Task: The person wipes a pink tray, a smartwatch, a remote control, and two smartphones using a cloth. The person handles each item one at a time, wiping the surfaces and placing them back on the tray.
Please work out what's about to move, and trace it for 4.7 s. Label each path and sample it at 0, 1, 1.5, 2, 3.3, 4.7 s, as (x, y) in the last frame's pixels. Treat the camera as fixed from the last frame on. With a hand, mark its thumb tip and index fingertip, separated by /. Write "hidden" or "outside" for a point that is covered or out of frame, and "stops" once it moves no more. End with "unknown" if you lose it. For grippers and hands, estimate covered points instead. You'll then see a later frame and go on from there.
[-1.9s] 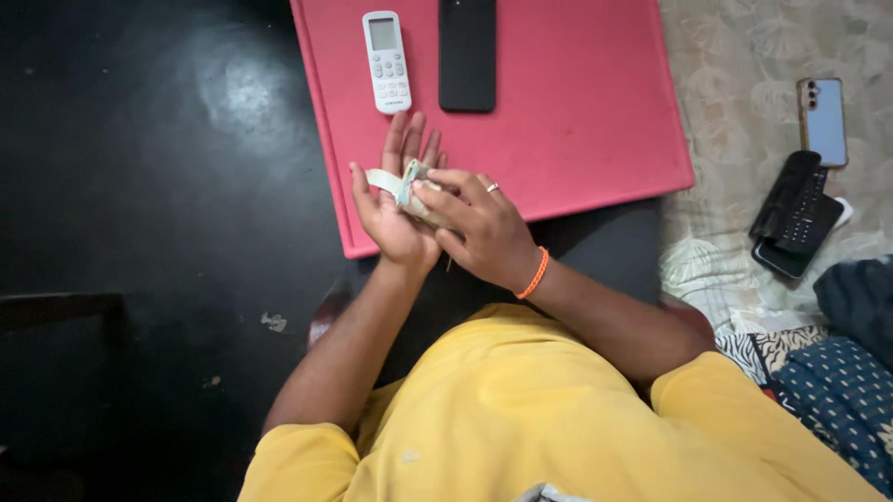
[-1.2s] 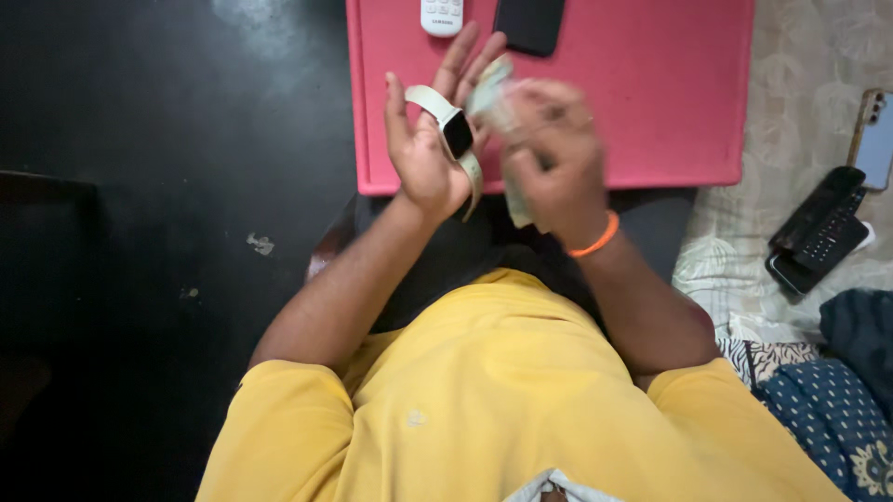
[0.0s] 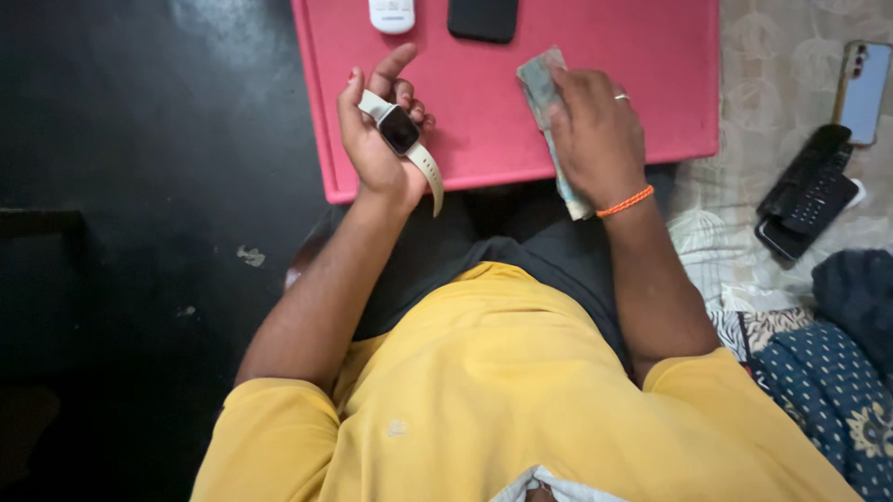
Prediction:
smartwatch with cream strap: (399, 131) (407, 130) (408, 121) (408, 89) (396, 118) (392, 120)
blue and beige cloth: (548, 119) (511, 65) (488, 142) (442, 131) (483, 133) (559, 87)
left hand: (355, 74)/(409, 51) (343, 63)/(409, 80) (366, 58)/(404, 58) (350, 73)/(435, 49) (369, 59)/(395, 27) (354, 51)/(394, 40)
right hand: (550, 112)/(558, 67) (524, 110)/(518, 41) (506, 177)/(482, 106) (444, 174)/(424, 87) (502, 156)/(467, 112) (460, 89)/(435, 56)

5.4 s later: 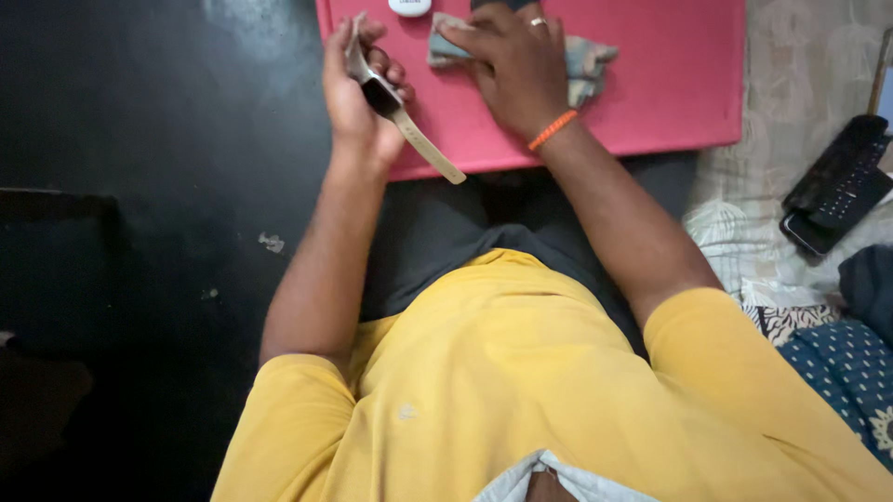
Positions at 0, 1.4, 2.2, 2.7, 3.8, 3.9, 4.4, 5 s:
smartwatch with cream strap: (380, 96) (344, 51) (405, 81) (397, 92) (549, 102) (567, 105) (647, 174) (819, 104)
blue and beige cloth: (558, 59) (542, 104) (466, 117) (556, 109) stops
left hand: (342, 26)/(374, 33) outside/(319, 19) (333, 26)/outside (345, 17)/outside (507, 94)/(512, 77) (544, 133)/(550, 110) (591, 150)/(614, 115) (515, 86)/(521, 55)
right hand: (464, 60)/(445, 33) (459, 124)/(432, 91) (452, 138)/(434, 95) (444, 163)/(438, 76) (602, 143)/(605, 113) (603, 145)/(618, 94) (610, 195)/(590, 180) (819, 116)/(802, 87)

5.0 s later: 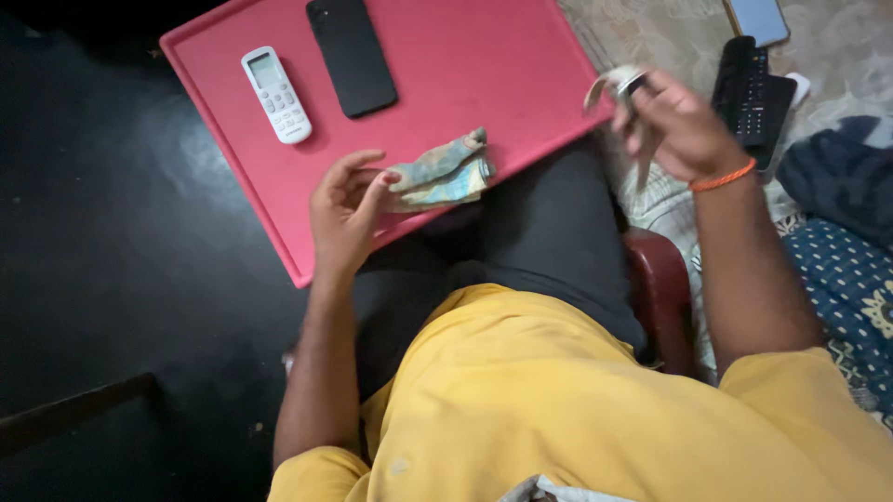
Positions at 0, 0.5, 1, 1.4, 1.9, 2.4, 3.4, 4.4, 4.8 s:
smartwatch with cream strap: (632, 86) (711, 45) (689, 57) (681, 54) stops
blue and beige cloth: (438, 174) (438, 174) (420, 174) (409, 183) (432, 215) (460, 166) (419, 187) (439, 200) (453, 261)
white remote control: (276, 95) (276, 95) (276, 95) (276, 95) (276, 95) (225, 84) (405, 189) (370, 185) (375, 224)
left hand: (384, 179)/(379, 155) (376, 194)/(349, 157) (374, 211)/(354, 176) (389, 208)/(378, 172) (396, 192)/(382, 150) (255, 113)/(211, 101) (383, 168)/(406, 168) (348, 166)/(365, 163) (329, 173)/(366, 181)
right hand: (641, 94)/(619, 77) (699, 51)/(726, 13) (687, 91)/(707, 38) (461, 209)/(447, 123) (428, 225)/(416, 186) (451, 132)/(439, 111) (432, 172)/(390, 149) (418, 185)/(401, 152) (408, 210)/(388, 212)

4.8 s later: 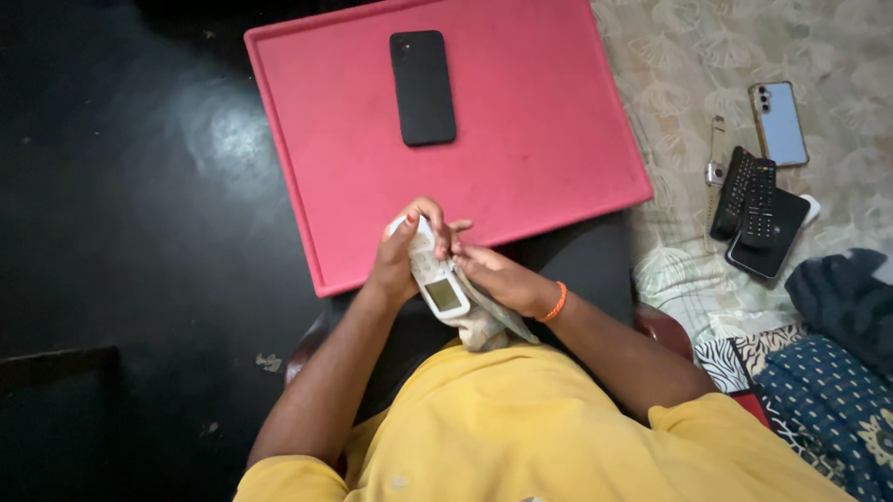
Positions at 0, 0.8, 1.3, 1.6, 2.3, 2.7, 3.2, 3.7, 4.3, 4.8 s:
blue and beige cloth: (486, 318) (486, 235) (440, 235) (434, 244) (447, 242) (435, 232) (424, 241) (437, 222) (424, 223) (429, 226)
white remote control: (431, 269) (371, 217) (393, 217) (395, 217) (400, 216) (393, 214) (386, 221) (395, 234) (400, 247) (405, 250)
left hand: (408, 215)/(435, 229) (295, 173)/(347, 181) (356, 176)/(385, 182) (350, 179)/(388, 177) (350, 179)/(387, 176) (341, 180)/(387, 171) (343, 186)/(391, 177) (366, 187)/(423, 181) (360, 201)/(433, 177) (370, 203)/(439, 178)
right hand: (459, 261)/(436, 258) (502, 221)/(480, 194) (440, 257)/(410, 222) (444, 258)/(416, 229) (458, 259)/(437, 243) (436, 248)/(416, 231) (443, 264)/(415, 238) (439, 236)/(415, 193) (433, 245)/(411, 201) (432, 244)/(416, 198)

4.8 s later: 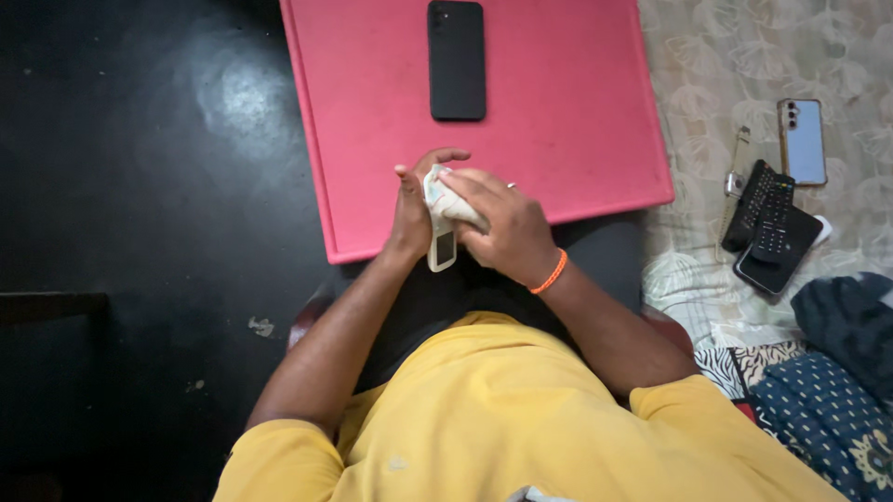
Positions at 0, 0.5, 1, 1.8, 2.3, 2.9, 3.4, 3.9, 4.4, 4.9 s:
blue and beige cloth: (453, 204) (449, 205) (467, 207) (481, 217) (484, 243) (466, 247) (453, 262) (442, 268) (461, 212) (455, 209)
white remote control: (440, 226) (440, 230) (443, 223) (444, 221) (434, 209) (414, 200) (417, 194) (419, 191) (429, 208) (429, 203)
left hand: (394, 173)/(463, 155) (394, 172)/(464, 154) (402, 174)/(465, 157) (417, 160)/(463, 157) (398, 151)/(437, 159) (367, 146)/(406, 151) (367, 145)/(405, 148) (374, 146)/(406, 147) (399, 148)/(438, 155) (401, 142)/(437, 145)
right hand: (454, 223)/(444, 173) (454, 222)/(433, 186) (474, 219)/(454, 179) (486, 221)/(464, 179) (480, 245)/(464, 205) (474, 265)/(450, 222) (460, 281)/(443, 243) (450, 282)/(429, 250) (463, 223)/(441, 185) (451, 215)/(441, 180)

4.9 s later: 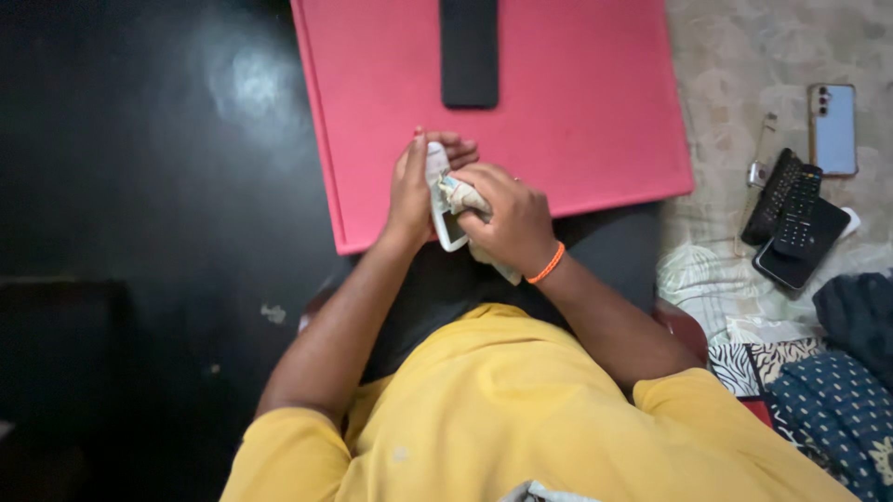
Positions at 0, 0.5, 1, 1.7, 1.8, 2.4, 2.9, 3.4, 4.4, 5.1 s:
blue and beige cloth: (469, 204) (456, 199) (484, 205) (472, 201) (473, 198) (480, 190) (477, 194) (470, 207) (490, 197) (490, 195)
white remote control: (442, 197) (443, 193) (443, 196) (450, 206) (451, 205) (449, 202) (449, 203) (448, 205) (454, 210) (453, 212)
left hand: (415, 135)/(451, 138) (417, 132)/(452, 135) (418, 133)/(460, 136) (428, 140)/(474, 149) (430, 142)/(473, 149) (416, 158)/(466, 139) (424, 156)/(468, 138) (424, 156)/(467, 136) (440, 157)/(479, 140) (447, 155)/(480, 157)
right hand: (464, 210)/(455, 174) (452, 216)/(446, 181) (479, 195)/(462, 166) (454, 197)/(448, 172) (452, 193)/(448, 167) (460, 184)/(466, 167) (464, 180)/(463, 162) (464, 203)/(454, 181) (472, 186)/(474, 168) (467, 191)/(469, 168)

